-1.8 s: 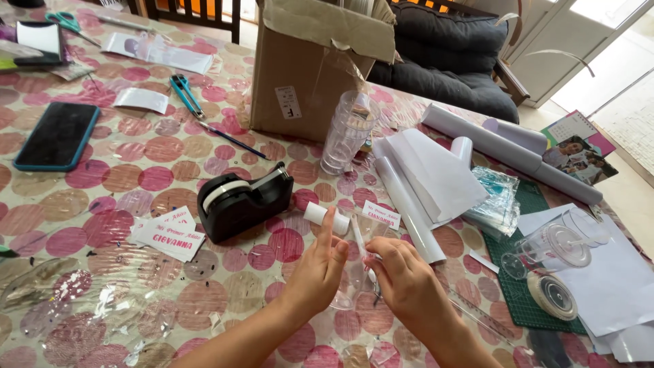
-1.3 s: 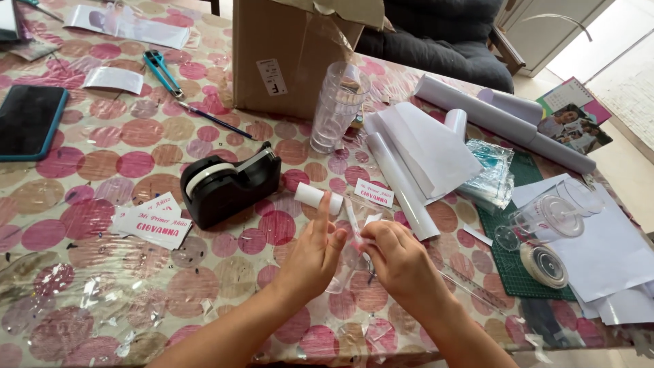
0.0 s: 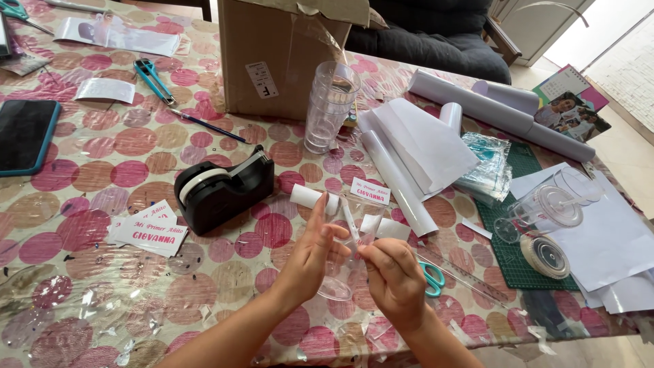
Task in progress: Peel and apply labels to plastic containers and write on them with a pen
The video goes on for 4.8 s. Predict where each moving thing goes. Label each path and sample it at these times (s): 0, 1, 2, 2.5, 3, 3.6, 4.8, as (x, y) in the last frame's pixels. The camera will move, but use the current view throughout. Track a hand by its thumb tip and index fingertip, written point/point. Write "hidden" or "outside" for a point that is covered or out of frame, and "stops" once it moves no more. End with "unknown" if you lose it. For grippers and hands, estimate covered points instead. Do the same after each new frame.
clear plastic cup with pink lettering: (345, 254) (345, 250) (342, 244) (342, 244) (342, 242) (340, 243) (334, 240)
left hand: (328, 228)/(323, 194) (322, 224)/(322, 195) (317, 218)/(325, 193) (314, 217)/(326, 194) (314, 215)/(327, 193) (316, 212)/(333, 199) (310, 208)/(341, 203)
right hand: (367, 255)/(363, 248) (363, 262)/(362, 257) (363, 270)/(359, 264) (362, 273)/(359, 267) (362, 274)/(359, 270) (363, 278)/(360, 274) (363, 285)/(359, 281)

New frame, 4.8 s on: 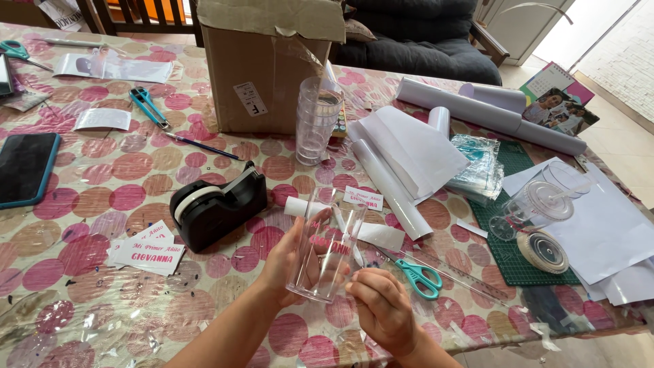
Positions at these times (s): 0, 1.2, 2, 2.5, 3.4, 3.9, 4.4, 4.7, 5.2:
clear plastic cup with pink lettering: (325, 247) (332, 260) (332, 254) (331, 252) (330, 248) (322, 247) stops
left hand: (299, 218)/(330, 211) (308, 228)/(333, 206) (303, 226)/(327, 204) unknown
right hand: (354, 289)/(349, 285) (362, 264)/(370, 253) unknown

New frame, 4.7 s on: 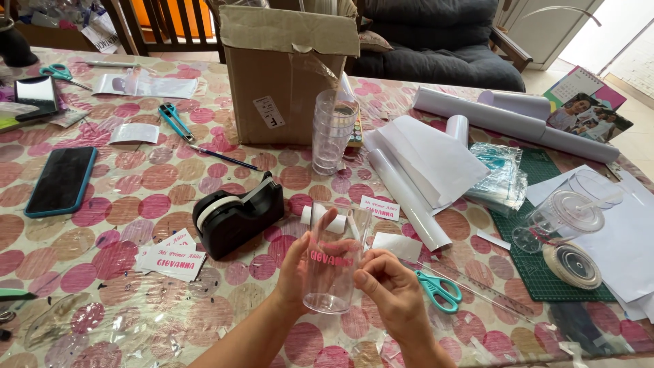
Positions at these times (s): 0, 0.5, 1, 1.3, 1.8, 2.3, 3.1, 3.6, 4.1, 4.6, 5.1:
left hand: (309, 234)/(334, 214) (306, 234)/(333, 211) (309, 237)/(328, 206) (318, 248)/(328, 205) (322, 254)/(328, 207) (323, 255)/(332, 209) (331, 252)/(316, 202) (328, 247)/(326, 208) (324, 244)/(330, 212) (317, 242)/(331, 213) (322, 242)/(325, 208)
right hand: (357, 275)/(362, 280) (356, 275)/(363, 282) (367, 265)/(366, 255) (364, 263)/(369, 258) (366, 264)/(374, 264) (365, 268)/(375, 266) (367, 266)/(369, 268) (363, 269)/(367, 275) (364, 272)/(367, 278) (367, 272)/(368, 282) (372, 277)/(370, 268)

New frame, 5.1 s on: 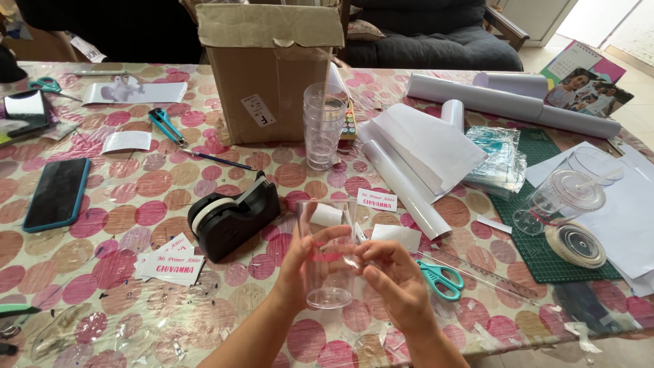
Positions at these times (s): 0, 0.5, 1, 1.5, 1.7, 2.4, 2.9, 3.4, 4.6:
clear plastic cup with pink lettering: (328, 256) (329, 256) (334, 262) (335, 266) (333, 267) (333, 269) (329, 256) (328, 257) (339, 264)
left hand: (314, 240)/(318, 204) (313, 239)/(319, 205) (322, 250)/(324, 205) (318, 253)/(329, 208) (314, 257)/(328, 209) (312, 262)/(328, 209) (319, 251)/(307, 201) (310, 242)/(316, 206) (333, 249)/(332, 210)
right hand: (367, 272)/(365, 263) (373, 294)/(350, 261) (370, 268)/(361, 254) (365, 276)/(356, 262) (362, 281)/(353, 267) (359, 284)/(354, 270) (350, 289)/(358, 271) (361, 272)/(362, 277) (524, 310)/(523, 293)

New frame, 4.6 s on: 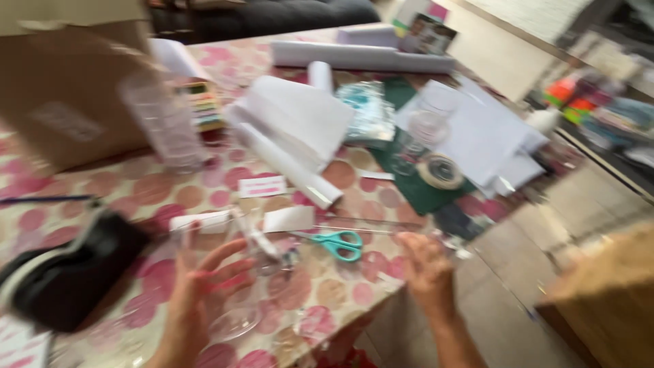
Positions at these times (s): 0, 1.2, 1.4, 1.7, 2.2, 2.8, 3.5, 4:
clear plastic cup with pink lettering: (223, 281) (409, 176) (504, 47) (463, 64) (436, 92) (421, 102) stops
curled white backing paper: (199, 224) (199, 224) (199, 224) (199, 224) (199, 224) (199, 224) (228, 195) (336, 182)
left hand: (202, 273)/(198, 225) (250, 295)/(250, 246) (249, 295)/(246, 248) (251, 288)/(239, 245) (254, 283)/(249, 244) (291, 349)/(284, 351) outside outside
right hand: (407, 251)/(402, 237) (488, 195)/(474, 184) (537, 71)/(538, 74) (495, 63)/(498, 64) (453, 96)/(453, 91) (379, 173)/(366, 159) (251, 207)/(233, 196) (336, 188)/(340, 170)

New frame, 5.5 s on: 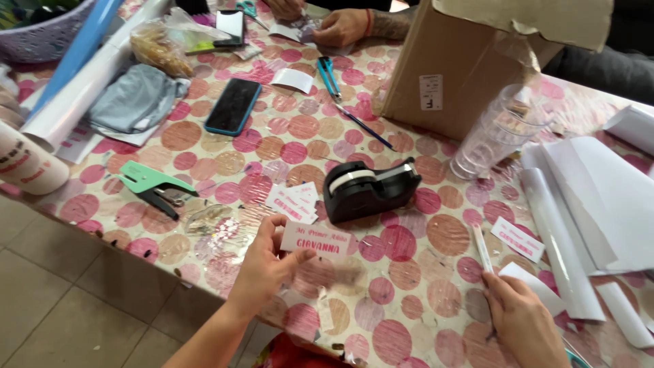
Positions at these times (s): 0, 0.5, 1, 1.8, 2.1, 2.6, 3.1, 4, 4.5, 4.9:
curled white backing paper: (624, 315) (624, 315) (624, 315) (623, 306) (635, 308) outside stops
white label with pink Giovanna lettering: (316, 241) (396, 299) (426, 309) (424, 307) (424, 307) (428, 309) (478, 360) outside outside (451, 301)
glossy white roll of transfer film: (561, 245) (561, 245) (561, 245) (561, 245) (561, 245) (560, 237) (560, 296) (616, 308) (617, 318) (535, 350)
white pen: (484, 256) (501, 259) stops
left hand: (312, 252)/(294, 232) (392, 309)/(375, 276) (389, 323)/(391, 295) (398, 326)/(405, 298) (402, 328)/(410, 302) (424, 328)/(431, 303) (495, 277)/(511, 243) outside outside (446, 280)/(444, 257)
right hand: (485, 291)/(483, 274) (437, 316)/(435, 289) (509, 299)/(509, 287) (618, 329)/(639, 320) (626, 330)/(647, 327) (578, 295)/(606, 283) outside outside outside outside

